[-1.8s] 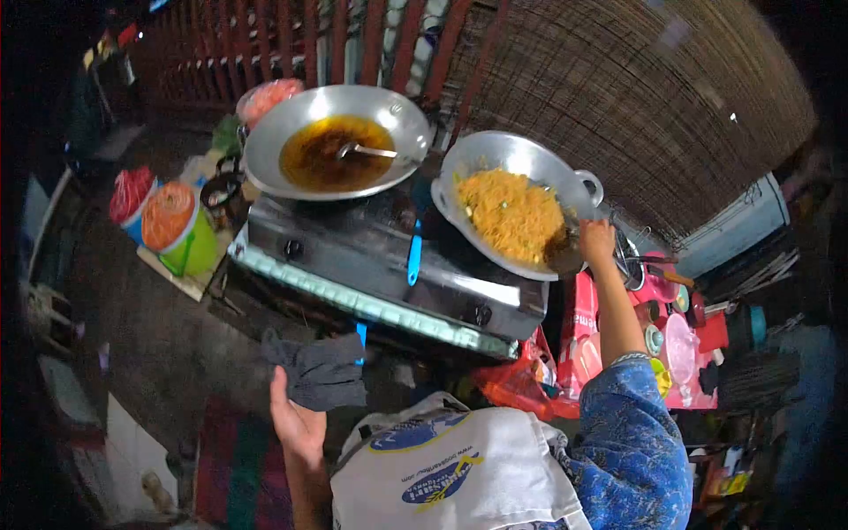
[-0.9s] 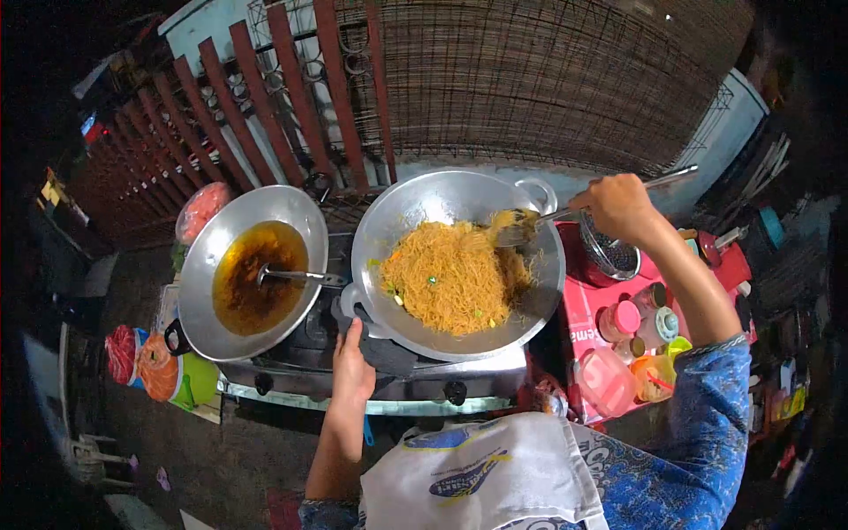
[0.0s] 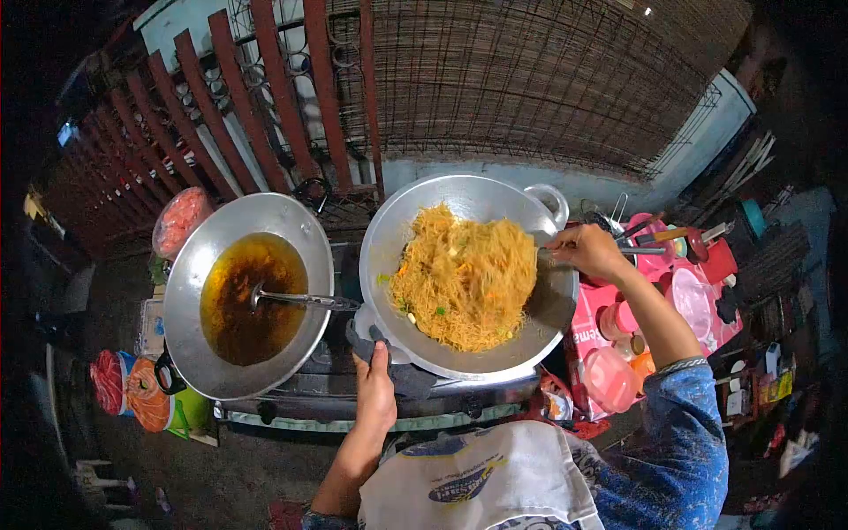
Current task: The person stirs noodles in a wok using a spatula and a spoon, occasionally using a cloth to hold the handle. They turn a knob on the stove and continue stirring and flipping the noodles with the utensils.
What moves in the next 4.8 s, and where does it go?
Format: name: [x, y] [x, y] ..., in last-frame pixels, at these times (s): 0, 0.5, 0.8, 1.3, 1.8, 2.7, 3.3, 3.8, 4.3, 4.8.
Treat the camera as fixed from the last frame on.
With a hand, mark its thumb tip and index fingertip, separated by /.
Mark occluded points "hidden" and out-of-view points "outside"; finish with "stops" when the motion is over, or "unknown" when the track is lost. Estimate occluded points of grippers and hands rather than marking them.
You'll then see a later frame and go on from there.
long metal spatula: [570, 250] [584, 210] [569, 192] [539, 227] [570, 195] [558, 245] [570, 209] [585, 227] [543, 269] [579, 231]
left hand: [380, 340]/[368, 327] [356, 338]/[370, 331] [359, 340]/[362, 330] [360, 337]/[363, 329] [364, 335]/[361, 329] unknown
right hand: [556, 253]/[552, 244] [580, 216]/[570, 211] [580, 194]/[575, 191] [528, 234]/[524, 227] [576, 199]/[568, 195] [547, 251]/[542, 246] [575, 210]/[561, 203] [581, 231]/[583, 228] [532, 273]/[530, 269] [572, 232]/[571, 225]

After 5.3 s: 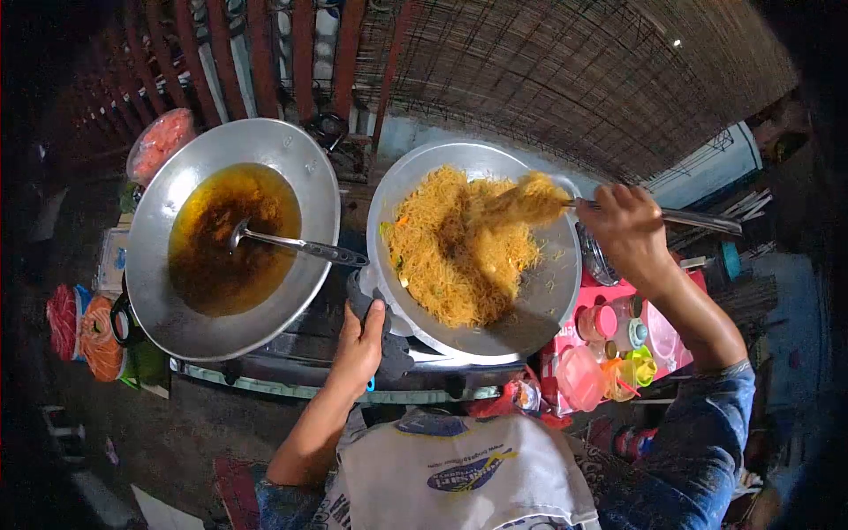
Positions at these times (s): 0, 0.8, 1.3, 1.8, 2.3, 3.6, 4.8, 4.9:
long metal spatula: [603, 207] [600, 266] [542, 294] [599, 250] [606, 244] [564, 191] [529, 268] [529, 273]
dark grey cloth: [384, 338] [385, 338] [384, 337] [385, 338] [380, 342] [385, 330] [321, 431] [297, 445]
heap of yellow fried noodles: [461, 246] [460, 246] [460, 237] [485, 240] [480, 250] [470, 246] [470, 266] [470, 266]
left hand: [376, 298]/[367, 282] [380, 299]/[368, 279] [379, 300]/[359, 282] [382, 299]/[367, 277] [378, 303]/[362, 289] [378, 298]/[356, 285] [279, 445]/[273, 414] [254, 459]/[250, 426]
right hand: [594, 214]/[590, 206] [584, 267]/[587, 264] [532, 288]/[531, 277] [608, 256]/[598, 239] [611, 250]/[602, 239] [573, 193]/[566, 189] [556, 306]/[549, 280] [548, 314]/[546, 291]

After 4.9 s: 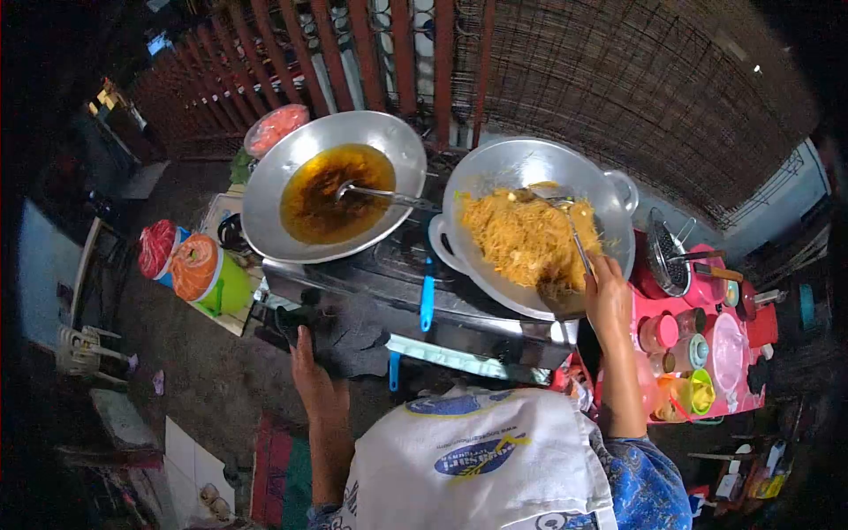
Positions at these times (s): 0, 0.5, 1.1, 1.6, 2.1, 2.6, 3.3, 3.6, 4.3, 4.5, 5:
long metal spatula: [576, 241] [585, 268] [585, 268] [568, 268] [512, 272] [502, 273] [503, 279] [488, 256] [464, 253] stops
blue silicone spatula: [428, 288] [511, 305] [615, 326] [596, 329] [598, 246] [580, 238] [595, 228] [608, 215] [593, 246] [605, 238] [607, 237]
dark grey cloth: [342, 338] [322, 383] [419, 389] [527, 386] [465, 366] [461, 362] [454, 358] [353, 308] [315, 280] stops
left hand: [300, 326]/[309, 317] [282, 357]/[265, 326] [426, 366]/[440, 351] [582, 329]/[578, 325] [484, 337]/[482, 346] [477, 337]/[474, 345] [471, 336]/[466, 340] [442, 305]/[431, 293] [412, 269]/[430, 248] [404, 269]/[425, 247] [400, 269]/[422, 247]
right hand: [589, 276]/[586, 251] [425, 292]/[437, 268] [592, 383]/[601, 376] [562, 372]/[574, 362] [615, 304]/[615, 277] [596, 263]/[582, 234] [605, 258]/[597, 225] [626, 262]/[623, 236] [613, 271]/[599, 241] [616, 262]/[603, 233] [616, 259]/[603, 232]

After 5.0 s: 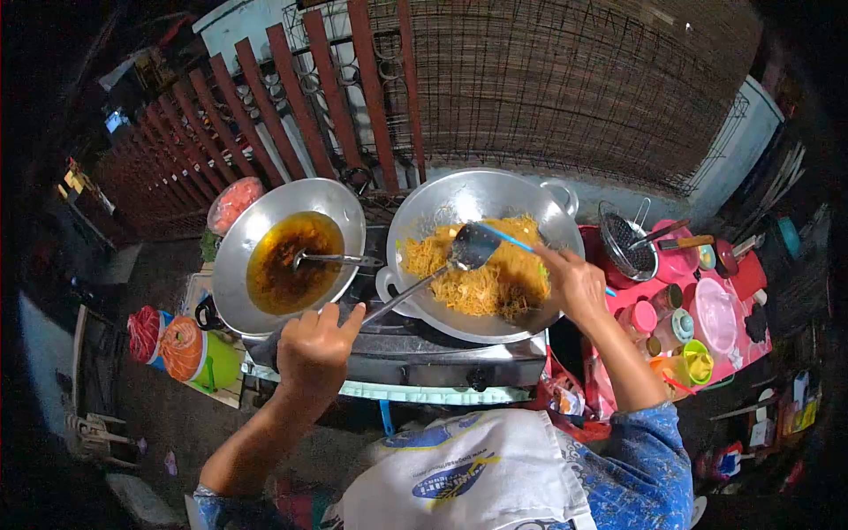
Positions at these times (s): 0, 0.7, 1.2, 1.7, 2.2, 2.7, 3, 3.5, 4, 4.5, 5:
long metal spatula: [400, 297] [409, 288] [403, 287] [409, 287] [426, 275] [425, 277] [381, 260] [314, 290] [306, 302] [270, 308] [253, 353]
blue silicone spatula: [538, 252] [508, 274] [509, 256] [548, 242] [506, 239] [533, 250] [501, 304] [398, 324] [430, 277] [337, 341] [315, 351]
dark grey cloth: [268, 351] [280, 334] [275, 331] [277, 341] [382, 395] [384, 400] [364, 402] [315, 437] [302, 428] [279, 427] [276, 448]
left hand: [342, 329]/[357, 306] [357, 321]/[368, 297] [355, 317]/[367, 294] [354, 321]/[364, 299] [384, 341]/[389, 334] [395, 345]/[409, 341] [358, 344]/[373, 339] [298, 377]/[315, 365] [297, 377]/[312, 367] [269, 384]/[283, 372] [266, 426]/[274, 412]
right hand: [558, 267]/[538, 246] [545, 291]/[533, 269] [560, 273]/[545, 252] [573, 262]/[557, 239] [555, 279]/[546, 248] [561, 288]/[559, 261] [536, 329]/[530, 313] [483, 322]/[474, 308] [503, 280]/[504, 265] [415, 355]/[407, 328] [475, 364]/[480, 364]

